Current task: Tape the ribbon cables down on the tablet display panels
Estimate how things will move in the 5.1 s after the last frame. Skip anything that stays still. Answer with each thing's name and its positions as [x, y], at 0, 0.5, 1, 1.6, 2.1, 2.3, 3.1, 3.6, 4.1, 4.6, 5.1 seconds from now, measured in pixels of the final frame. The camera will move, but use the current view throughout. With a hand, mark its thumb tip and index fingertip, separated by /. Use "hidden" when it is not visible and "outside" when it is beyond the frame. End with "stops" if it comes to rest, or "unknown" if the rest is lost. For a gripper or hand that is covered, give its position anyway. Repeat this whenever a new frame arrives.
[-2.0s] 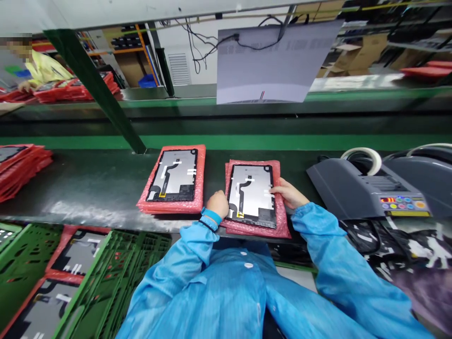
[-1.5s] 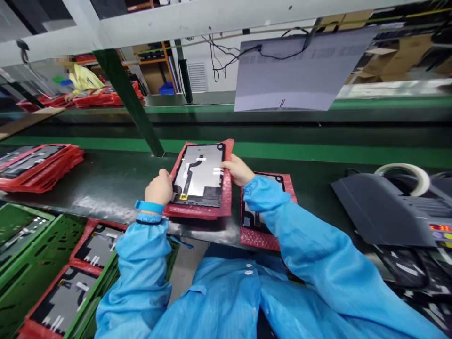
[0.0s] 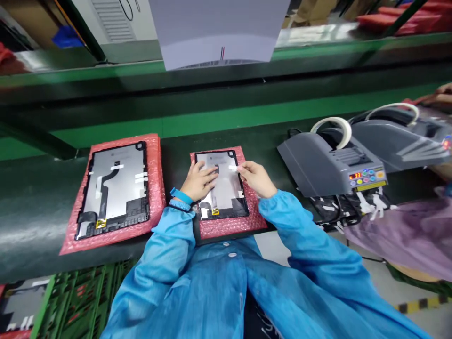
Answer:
white tape strip: [234, 169] [219, 170] [218, 169] hidden hidden hidden [212, 167] stops
white tape strip: hidden hidden hidden hidden [379, 196] [384, 193] [267, 193] [247, 182] [240, 183] [241, 183] [239, 179]
white tape strip: hidden hidden hidden hidden [403, 201] [405, 202] [284, 176] [260, 167] [250, 168] [248, 169] [246, 175]
left hand: [215, 182]/[219, 175] [219, 186]/[220, 175] [219, 187]/[220, 175] [219, 186]/[219, 174] [218, 182]/[218, 171] [217, 179]/[216, 170] [266, 192]/[260, 191] [243, 182]/[239, 187] [237, 181]/[233, 186] [237, 182]/[233, 186] [235, 172]/[233, 174]
right hand: [236, 167]/[239, 173] [222, 168]/[221, 171] [215, 168]/[221, 169] [318, 189]/[309, 199] [386, 194]/[372, 200] [380, 194]/[375, 198] [273, 192]/[286, 181] [250, 182]/[262, 171] [245, 181]/[249, 170] [245, 181]/[247, 170] [250, 172]/[249, 178]

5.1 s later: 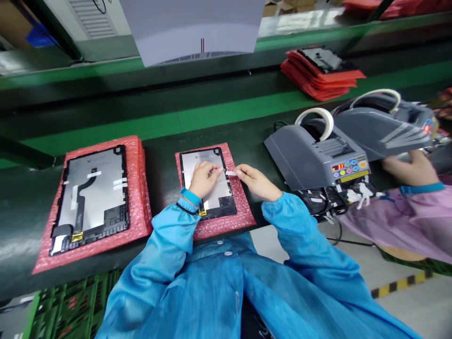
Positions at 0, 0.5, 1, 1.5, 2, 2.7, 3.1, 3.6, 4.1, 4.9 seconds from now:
tablet display panel on red bubble wrap: [208, 184] [208, 184] [208, 184] [208, 184] [207, 186] [210, 184] [138, 171] [96, 194] [87, 201] [100, 235]
stack of bubble-wrapped display panels: [97, 204] [97, 204] [97, 204] [97, 204] [97, 204] [97, 204] [97, 204] [97, 204] [89, 209] [105, 235]
white tape strip: [231, 173] [226, 176] [225, 177] [222, 169] stops
left hand: [220, 170]/[219, 173] [219, 173]/[218, 178] [221, 174]/[217, 178] [220, 175]/[217, 175] [187, 188]/[182, 186] [189, 200]/[189, 199] [111, 222]/[144, 209] [76, 219]/[72, 211] [74, 258]/[77, 252] [63, 321]/[104, 280]
right hand: [234, 171]/[234, 176] [229, 175]/[230, 176] [228, 174]/[228, 177] [234, 175]/[230, 173] [233, 172]/[234, 171] [215, 172]/[213, 156] [153, 146]/[151, 128] [118, 169]/[125, 160] [86, 163]/[102, 146] [91, 205]/[110, 204]

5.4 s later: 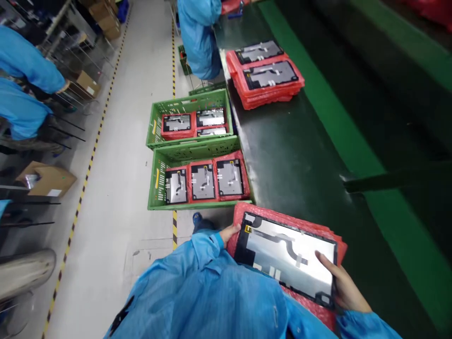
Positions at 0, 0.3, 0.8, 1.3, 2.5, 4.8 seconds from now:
tablet display panel on red bubble wrap: [286, 259] [239, 218] [213, 143] [180, 124] [176, 140] hidden
stack of bubble-wrapped display panels: [286, 263] [232, 220] [207, 146] [176, 126] [174, 139] hidden
left hand: [243, 225]/[249, 225] [204, 188]/[215, 193] [182, 139]/[190, 140] [162, 121]/[167, 122] [170, 132]/[172, 134] outside
right hand: [313, 253]/[308, 245] [257, 212]/[260, 213] [224, 133]/[221, 138] [190, 116]/[188, 118] [185, 132]/[186, 134] outside

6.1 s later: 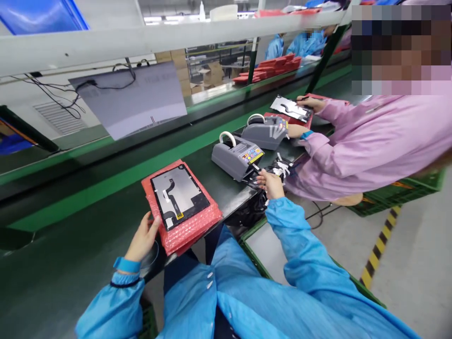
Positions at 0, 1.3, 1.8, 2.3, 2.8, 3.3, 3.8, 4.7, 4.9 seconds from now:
white tape strip: [256, 169] [183, 188] [182, 189] hidden hidden hidden hidden hidden hidden
white tape strip: hidden hidden hidden hidden [266, 166] [256, 167] [192, 180] [192, 180] [195, 183]
white tape strip: hidden hidden hidden hidden [268, 160] [264, 155] [202, 167] stops
left hand: [158, 217]/[151, 212] [174, 208]/[179, 191] [174, 210]/[179, 191] [172, 206]/[177, 187] [174, 199]/[176, 184] [176, 181]/[176, 179] [194, 182]/[191, 186] [193, 184]/[189, 190] [195, 187]/[192, 192]
right hand: [258, 168]/[258, 175] [180, 183]/[182, 186] [176, 184]/[183, 181] [255, 172]/[259, 181] [266, 165]/[268, 171] [260, 165]/[272, 165] [195, 181]/[201, 169] [193, 180]/[201, 170] [196, 182]/[202, 172]

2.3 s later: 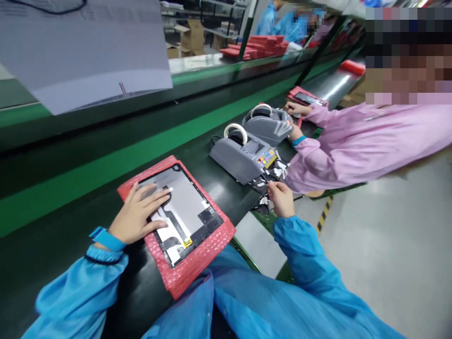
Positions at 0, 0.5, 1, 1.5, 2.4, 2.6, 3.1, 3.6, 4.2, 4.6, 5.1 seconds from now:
white tape strip: hidden [280, 170] [267, 171] [205, 198] [196, 190] [198, 193] stops
white tape strip: hidden [286, 169] [282, 162] [211, 172] [202, 168] [203, 171] [202, 173] [199, 183] [196, 190] stops
left hand: [167, 224]/[170, 195] [170, 215]/[169, 191] [174, 193]/[171, 187] [204, 197]/[198, 200] [194, 192]/[189, 199] [194, 194]/[191, 200] [195, 194]/[193, 201] [192, 184]/[188, 186] [190, 188]/[188, 195] [191, 190]/[188, 198] [185, 193]/[179, 191]
right hand: [267, 177]/[267, 186] [278, 169]/[276, 173] [271, 168]/[280, 168] [206, 197]/[212, 177] [197, 189]/[204, 173] [199, 191]/[203, 174] [200, 193]/[202, 177] [201, 183]/[202, 186] [196, 186]/[200, 188] stops

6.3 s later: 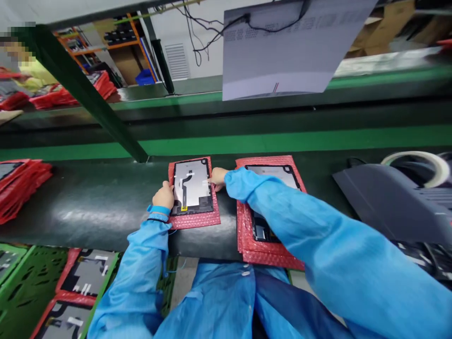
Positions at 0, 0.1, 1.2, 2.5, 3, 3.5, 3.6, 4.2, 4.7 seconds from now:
tablet display panel on red bubble wrap: [193, 188] [191, 188] [201, 182] stops
white tape strip: hidden hidden [300, 182] [282, 178] [282, 178] hidden hidden hidden hidden
white tape strip: hidden hidden hidden hidden hidden outside outside [337, 210] [311, 196]
white tape strip: hidden hidden hidden hidden outside outside outside [363, 194] [328, 180]
left hand: [171, 186]/[169, 188] [170, 188]/[164, 186] [270, 198]/[272, 185] [269, 203]/[272, 183] [267, 193]/[272, 182] [288, 191]/[286, 184] [289, 191]/[286, 185] [338, 208]/[321, 206] [304, 194]/[296, 198]

